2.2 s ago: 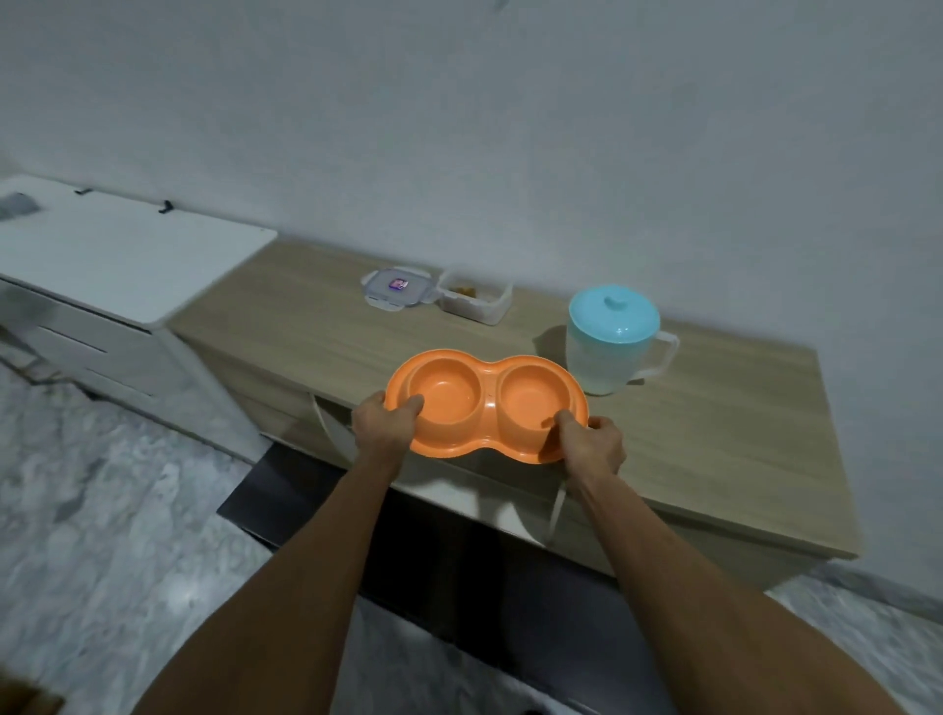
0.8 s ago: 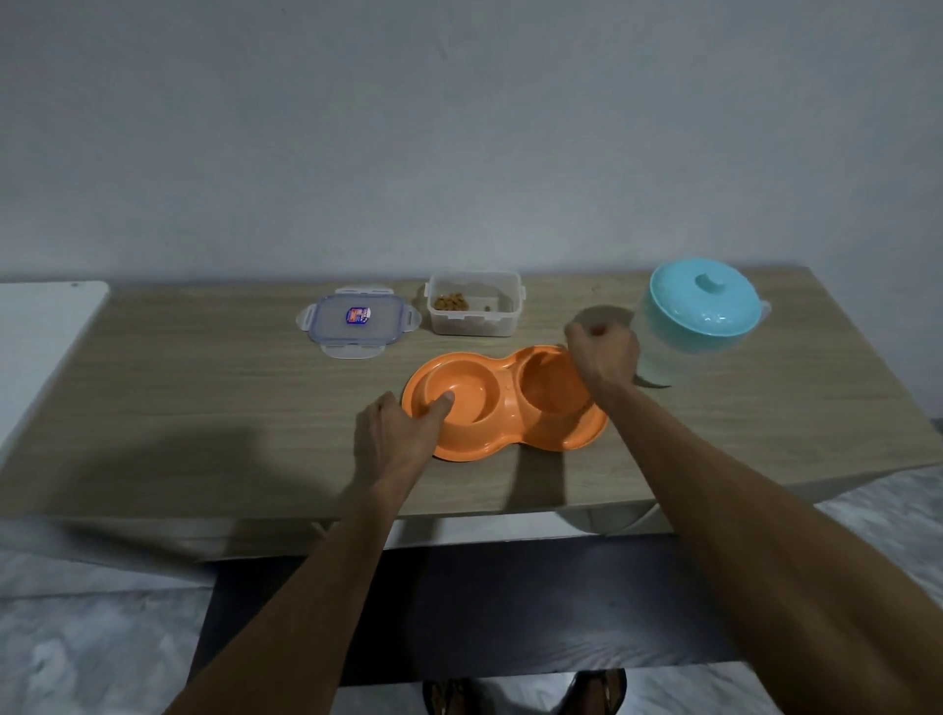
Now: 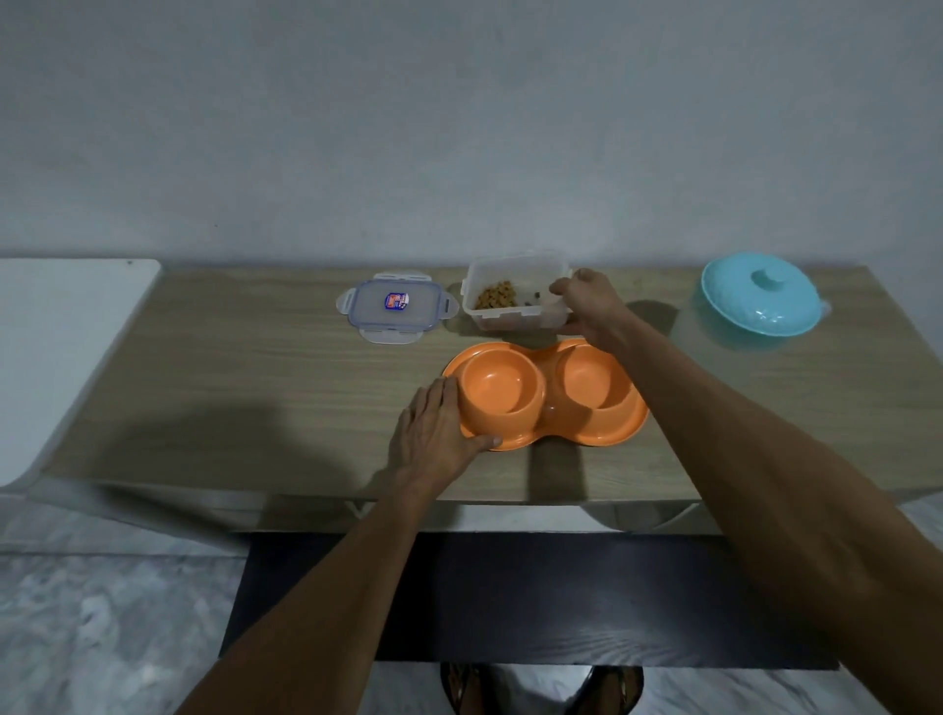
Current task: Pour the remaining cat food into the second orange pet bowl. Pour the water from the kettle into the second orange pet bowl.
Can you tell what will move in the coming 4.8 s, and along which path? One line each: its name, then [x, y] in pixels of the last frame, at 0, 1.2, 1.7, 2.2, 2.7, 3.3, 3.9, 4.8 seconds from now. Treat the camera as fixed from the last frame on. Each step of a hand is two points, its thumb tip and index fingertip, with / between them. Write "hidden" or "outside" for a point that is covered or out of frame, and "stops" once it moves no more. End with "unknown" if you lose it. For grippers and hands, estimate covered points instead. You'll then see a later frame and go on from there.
clear plastic food box: [517, 293] [518, 335] [509, 344] [526, 277] [514, 292] stops
left hand: [500, 439]/[450, 373] [497, 439]/[453, 374] [499, 438]/[455, 376] [498, 440]/[452, 375] [499, 438]/[450, 371] [498, 438]/[451, 372] [599, 411]/[552, 347] [613, 412]/[557, 346]
right hand: [553, 289]/[555, 288] [538, 384]/[563, 377] [541, 395]/[554, 385] [559, 275]/[582, 282] [550, 280]/[561, 290] [571, 291]/[570, 302] [784, 233]/[762, 243] [805, 286]/[790, 305]

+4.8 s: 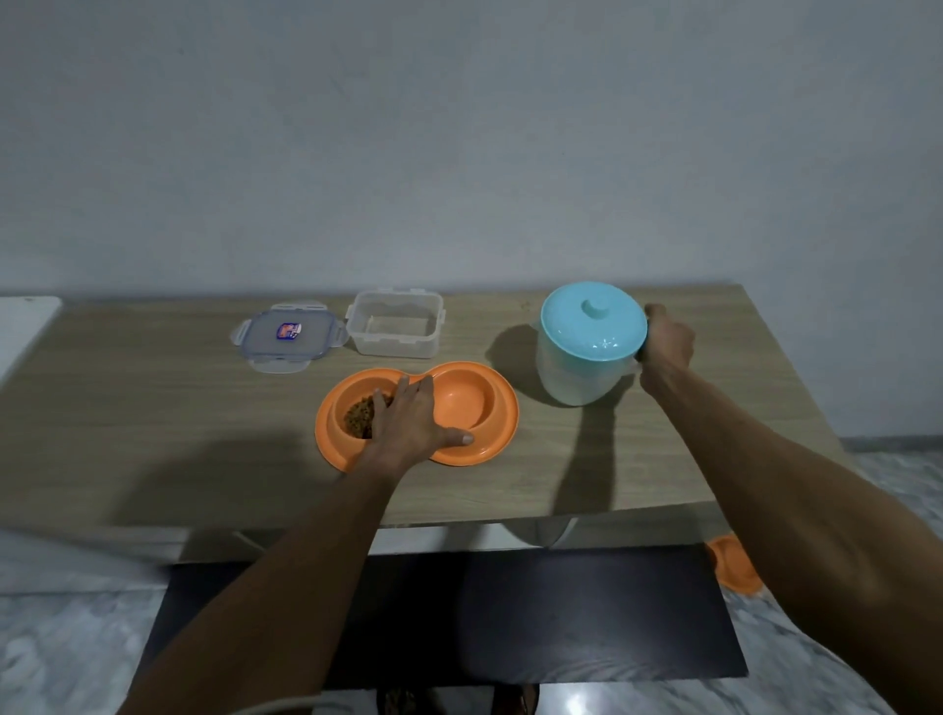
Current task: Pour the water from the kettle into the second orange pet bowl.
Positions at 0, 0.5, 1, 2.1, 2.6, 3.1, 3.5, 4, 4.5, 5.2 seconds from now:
water pitcher with turquoise lid: [588, 343] [557, 341] [546, 349] [547, 343] [549, 343] [551, 341] [547, 338] [537, 339] [556, 331] [566, 329]
right hand: [644, 309]/[635, 327] [615, 288]/[616, 313] [596, 285]/[596, 314] [597, 277]/[598, 307] [602, 275]/[602, 305] [599, 273]/[601, 303] [595, 272]/[598, 301] [596, 285]/[600, 307] [610, 299]/[607, 309] [618, 306]/[616, 312]

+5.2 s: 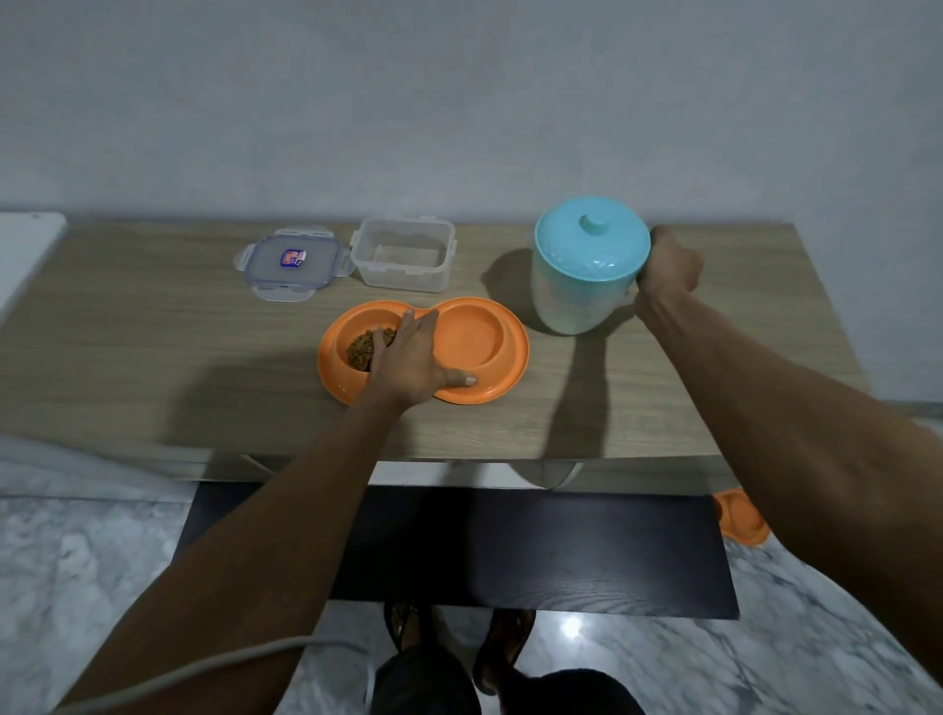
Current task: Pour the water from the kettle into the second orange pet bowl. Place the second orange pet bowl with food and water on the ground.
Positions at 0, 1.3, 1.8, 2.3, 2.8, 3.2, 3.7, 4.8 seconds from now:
orange double pet bowl: [423, 351] [431, 350] [481, 381] [759, 464] outside outside outside [815, 528]
left hand: [476, 374]/[437, 307] [354, 343]/[335, 366] [406, 365]/[386, 373] [692, 439]/[633, 431] outside outside outside [811, 528]/[815, 534]
right hand: [648, 240]/[645, 248] [497, 339]/[521, 356] [558, 385]/[582, 406] outside outside outside outside [889, 541]/[902, 546]

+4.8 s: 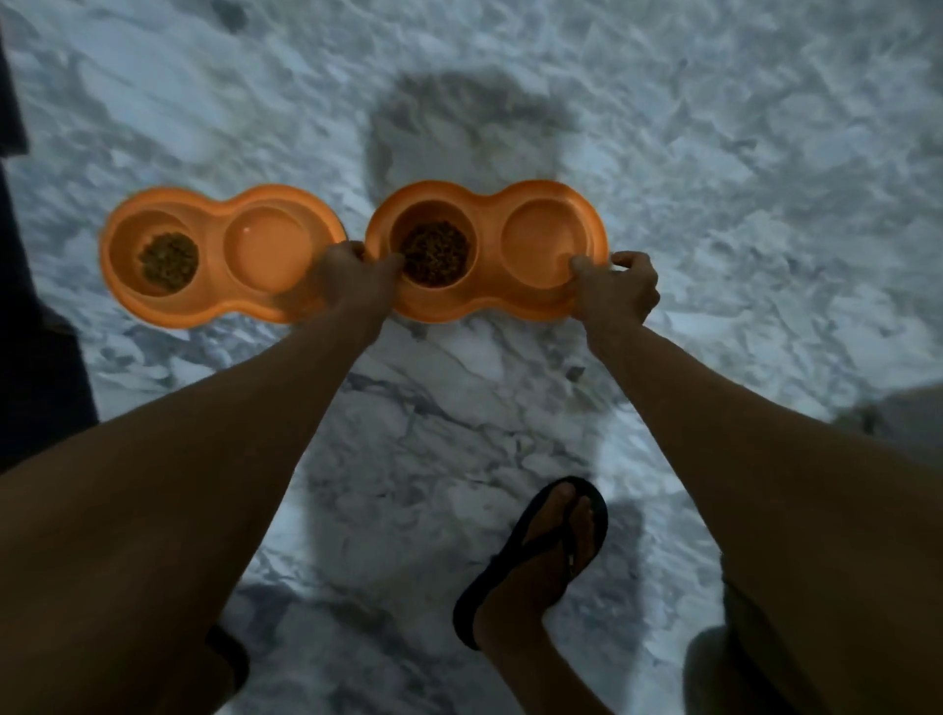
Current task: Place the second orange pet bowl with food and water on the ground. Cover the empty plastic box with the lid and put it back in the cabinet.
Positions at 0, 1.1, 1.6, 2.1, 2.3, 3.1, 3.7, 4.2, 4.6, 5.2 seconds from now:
left hand: [399, 256]/[382, 271] outside unknown
right hand: [570, 254]/[607, 257] outside unknown

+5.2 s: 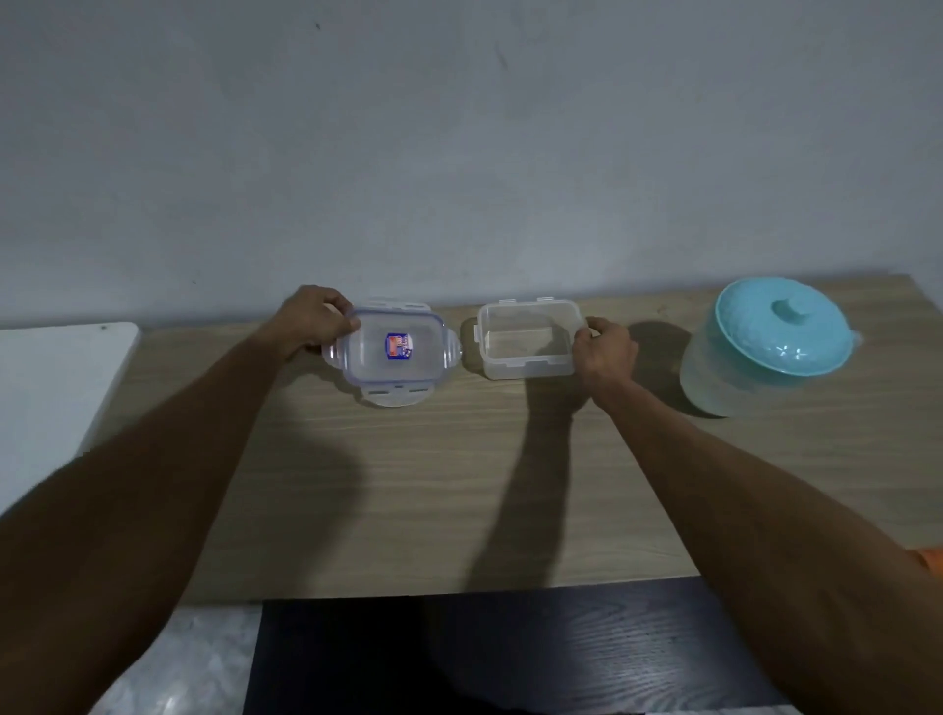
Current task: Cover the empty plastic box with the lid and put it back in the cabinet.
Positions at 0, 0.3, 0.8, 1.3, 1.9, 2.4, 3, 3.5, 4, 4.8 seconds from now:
clear plastic food box: [530, 338] [530, 338] [534, 345] [528, 346] [525, 344] [528, 343] [530, 342] [531, 341] [532, 337] [536, 479]
clear lid with blue rim and sticker: [396, 348] [430, 288] [534, 322] [529, 324] [528, 326] [530, 325] [531, 325] [532, 325] [531, 323] [538, 477]
left hand: [355, 324]/[351, 321] [380, 267]/[374, 268] [491, 301]/[486, 303] [489, 304]/[476, 299] [516, 378]/[495, 308] [512, 375]/[503, 296] [532, 341]/[477, 286] [507, 337]/[483, 322] [500, 340]/[493, 342] [484, 525]/[480, 512]
right hand: [590, 331]/[586, 324] [588, 332]/[582, 324] [598, 316]/[608, 333] [596, 314]/[596, 326] [540, 384]/[538, 287] [547, 376]/[533, 285] [542, 332]/[584, 289] [566, 326]/[566, 333] [565, 324]/[563, 338] [613, 492]/[593, 473]

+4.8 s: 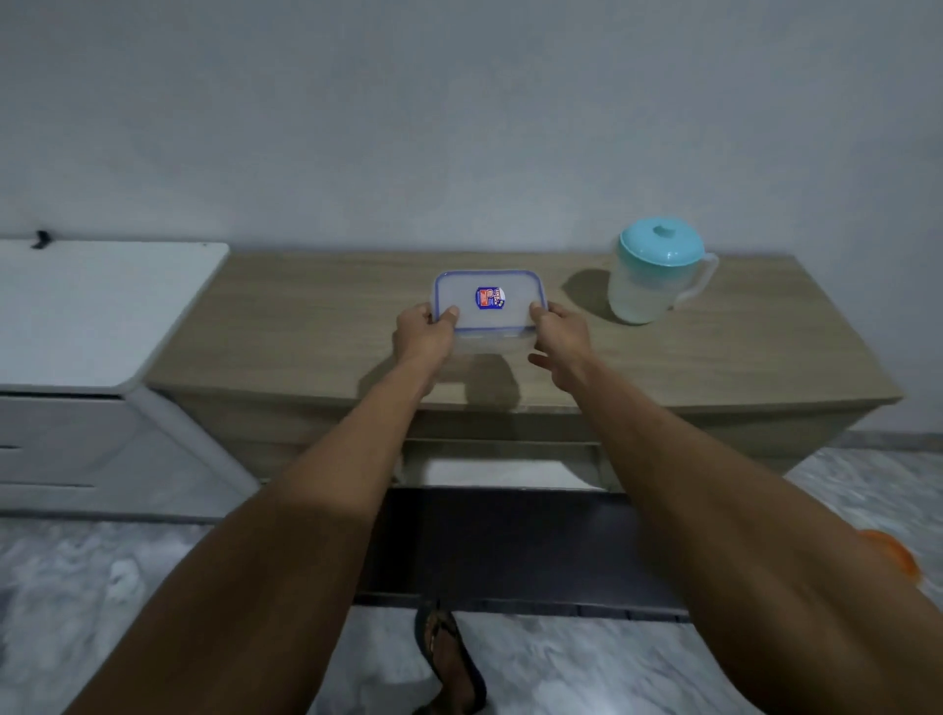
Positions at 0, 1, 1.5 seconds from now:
clear plastic food box: [489, 307] [445, 462] [444, 417]
clear lid with blue rim and sticker: [489, 298] [445, 449] [442, 403]
left hand: [452, 307]/[451, 312] [413, 461]/[414, 453] [414, 423]/[406, 416]
right hand: [532, 305]/[525, 305] [481, 457]/[475, 450] [475, 413]/[485, 409]

